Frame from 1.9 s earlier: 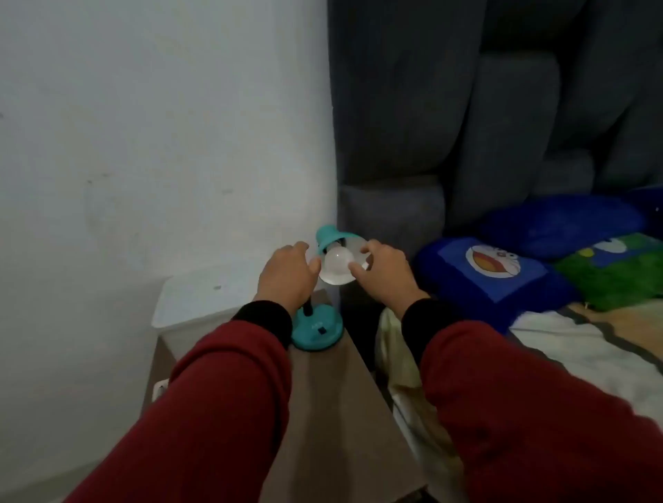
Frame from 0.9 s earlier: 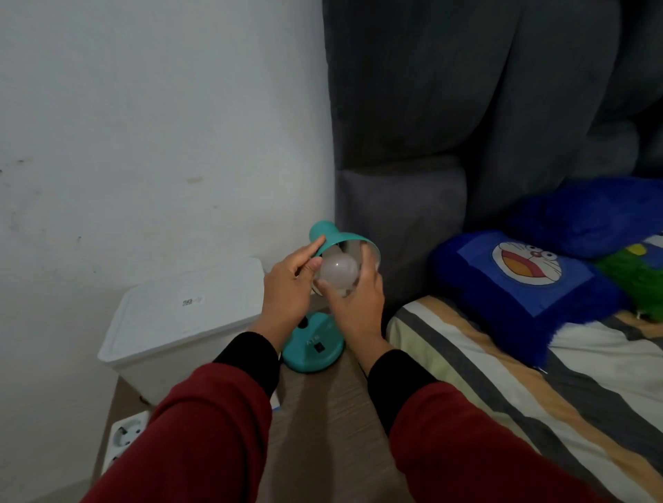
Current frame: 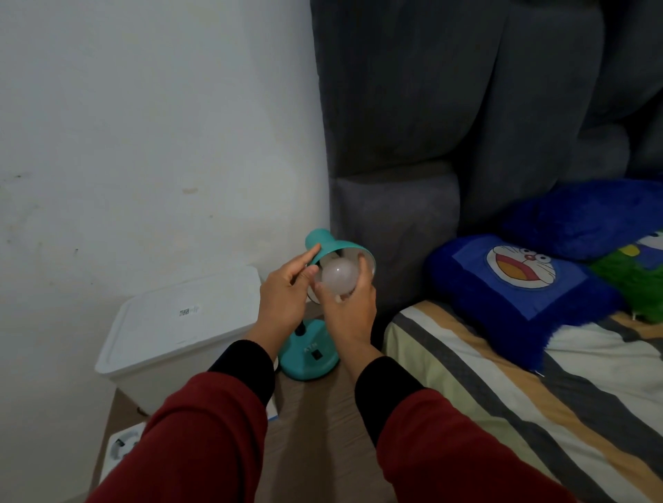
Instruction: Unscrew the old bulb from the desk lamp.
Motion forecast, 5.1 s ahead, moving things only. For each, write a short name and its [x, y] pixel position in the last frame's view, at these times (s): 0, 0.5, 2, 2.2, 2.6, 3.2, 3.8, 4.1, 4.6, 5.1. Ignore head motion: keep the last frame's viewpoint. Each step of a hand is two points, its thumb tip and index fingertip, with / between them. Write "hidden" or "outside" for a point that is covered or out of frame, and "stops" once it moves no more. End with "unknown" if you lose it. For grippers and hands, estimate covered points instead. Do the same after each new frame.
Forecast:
white light bulb (old): [339, 275] [338, 275] [338, 276] [338, 278] [341, 275] [341, 272] [344, 278] [344, 278] [346, 280] [351, 280]
right hand: [315, 280]/[356, 255] [321, 284]/[354, 258] [320, 282]/[351, 256] [324, 278]/[352, 267] [323, 287]/[357, 256] [323, 287]/[353, 257] [326, 285]/[357, 257] [325, 281]/[352, 261] [329, 288]/[353, 257] [329, 278]/[349, 267]

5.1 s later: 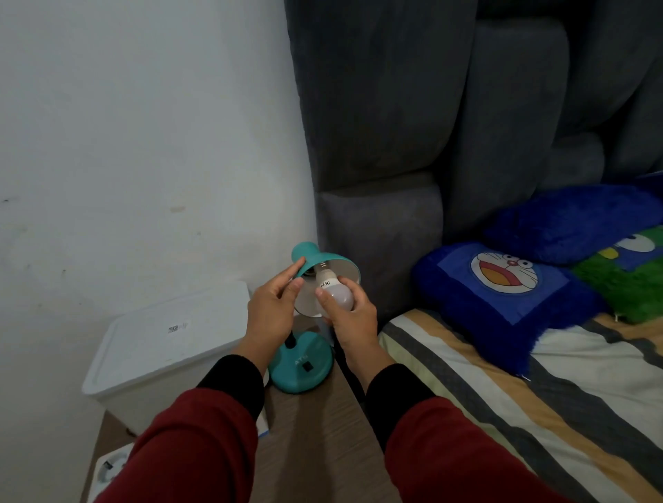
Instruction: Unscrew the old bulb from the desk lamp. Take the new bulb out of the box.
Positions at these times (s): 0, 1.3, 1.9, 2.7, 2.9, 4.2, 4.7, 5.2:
white light bulb (old): [335, 291] [300, 392] [286, 422] stops
blue and white bulb carton: [262, 423] [230, 414] [229, 411] [226, 412] [225, 413] [221, 418] stops
left hand: [299, 275]/[301, 254] [227, 412]/[229, 397] [222, 413]/[222, 396] [222, 411]/[200, 390] [221, 411]/[199, 388] [233, 405]/[188, 349] stops
right hand: [314, 290]/[334, 278] [287, 407]/[299, 383] [263, 418]/[279, 412] [250, 405]/[256, 375] [252, 401]/[255, 369] [236, 384]/[231, 344] [222, 411]/[234, 381] [220, 403]/[233, 364]

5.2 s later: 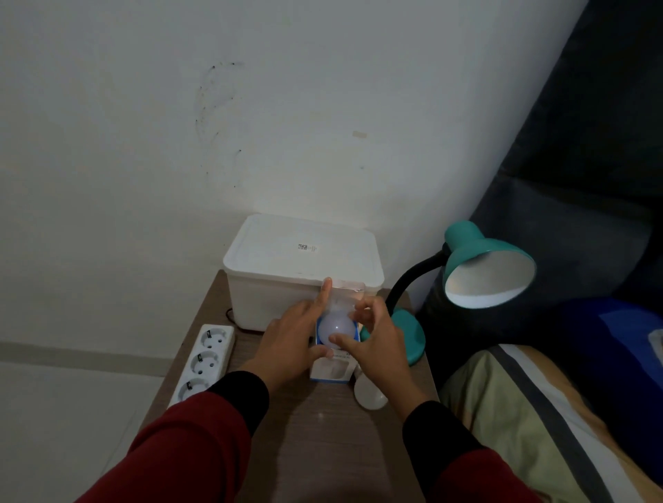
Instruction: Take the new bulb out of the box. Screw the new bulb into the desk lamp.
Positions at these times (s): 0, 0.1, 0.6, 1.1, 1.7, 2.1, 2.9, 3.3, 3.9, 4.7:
white light bulb (new): [338, 329] [338, 328] [362, 333] [416, 339] [408, 340] [405, 339] [531, 319] [499, 287] [495, 278] [495, 276]
blue and white bulb carton: [335, 355] [334, 357] [336, 354] [344, 359] [341, 353] [339, 353] [355, 360] stops
left hand: [340, 348]/[325, 274] [341, 349]/[326, 274] [336, 347]/[322, 274] [340, 342]/[339, 298] [330, 339]/[331, 315] [322, 356]/[333, 321] [473, 263]/[475, 233] [467, 257]/[477, 236] stops
right hand: [329, 337]/[353, 308] [329, 338]/[351, 306] [353, 331]/[365, 294] [405, 335]/[415, 310] [396, 333]/[409, 311] [392, 338]/[405, 310] [495, 309]/[534, 306] [472, 277]/[496, 269] [466, 276]/[514, 265] [470, 276]/[502, 275]

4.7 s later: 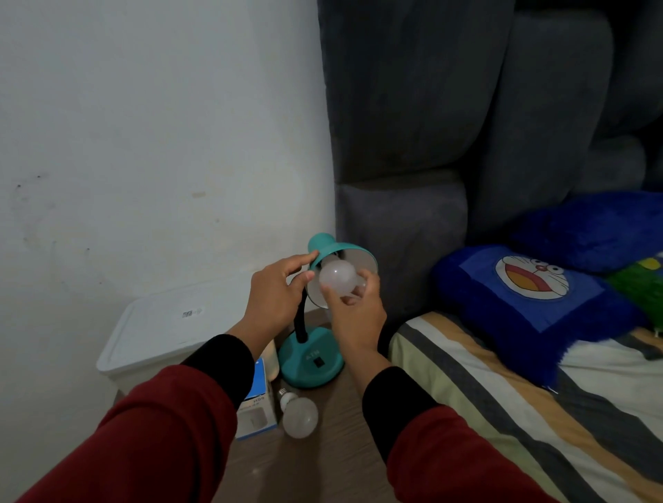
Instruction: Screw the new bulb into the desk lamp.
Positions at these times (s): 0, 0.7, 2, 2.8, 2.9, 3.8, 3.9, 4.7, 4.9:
left hand: [311, 270]/[316, 249] [310, 270]/[316, 249] [308, 271]/[314, 250] [310, 268]/[317, 248] [311, 269]/[318, 248] [311, 270]/[317, 248] [311, 270]/[318, 248] [289, 316]/[271, 291] [252, 335]/[234, 319]
right hand: [323, 283]/[354, 269] [330, 273]/[357, 275] [317, 281]/[351, 266] [325, 275]/[361, 259] [321, 282]/[355, 257] [323, 277]/[358, 256] [326, 278]/[353, 261] [339, 314]/[358, 295] [330, 324]/[346, 295]

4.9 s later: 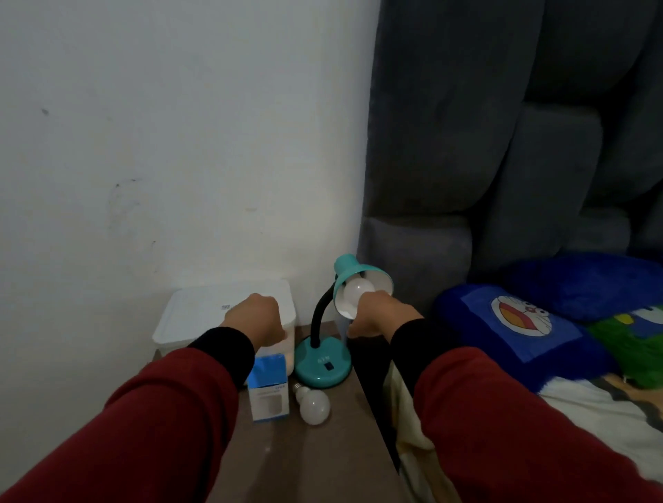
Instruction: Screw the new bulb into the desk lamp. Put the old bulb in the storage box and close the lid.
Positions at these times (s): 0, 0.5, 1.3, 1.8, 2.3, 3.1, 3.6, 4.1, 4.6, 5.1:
white storage box lid: [224, 307] [224, 307] [228, 306] [223, 289] [227, 383] outside stops
left hand: [285, 330]/[269, 315] [182, 316]/[167, 304] [203, 343]/[172, 305] [196, 317]/[160, 287] [188, 453]/[141, 398] outside outside outside [223, 431]/[201, 424] [225, 415]/[206, 413]
right hand: [352, 328]/[365, 307] [276, 321]/[290, 300] [249, 332]/[276, 295] [245, 303]/[275, 276] [270, 401]/[303, 358] outside/[349, 496] outside outside/[348, 487] [311, 414]/[316, 388] [292, 412]/[310, 378]

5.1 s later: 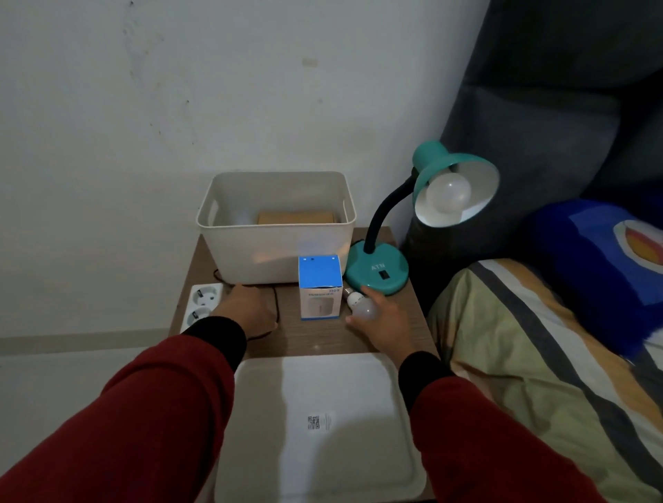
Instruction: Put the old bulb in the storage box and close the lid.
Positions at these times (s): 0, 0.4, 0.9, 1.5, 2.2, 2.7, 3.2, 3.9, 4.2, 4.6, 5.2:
white light bulb (old): [362, 305] [375, 278] [333, 180] [298, 212] [307, 203] [307, 203] [307, 203] [307, 203] [307, 203] hidden hidden
white storage box lid: [318, 423] [318, 423] [318, 423] [318, 423] [318, 423] [318, 423] [321, 409] [320, 385] [301, 312] [283, 211] [283, 196]
left hand: [275, 311]/[255, 305] [266, 298]/[247, 280] [246, 199]/[230, 188] [260, 218]/[246, 208] [253, 199]/[241, 188] [224, 224]/[196, 204] [272, 436]/[236, 372] [279, 460]/[233, 403] [254, 381]/[202, 329] [237, 249]/[195, 210] [236, 200]/[220, 204]
right hand: [345, 317]/[365, 286] [356, 282]/[372, 260] [317, 188]/[332, 168] [292, 227]/[296, 207] [305, 199]/[321, 193] [341, 238]/[355, 217] [349, 449]/[375, 369] [361, 457]/[397, 399] [342, 379]/[383, 322] [318, 248]/[355, 213] [312, 200]/[340, 193]

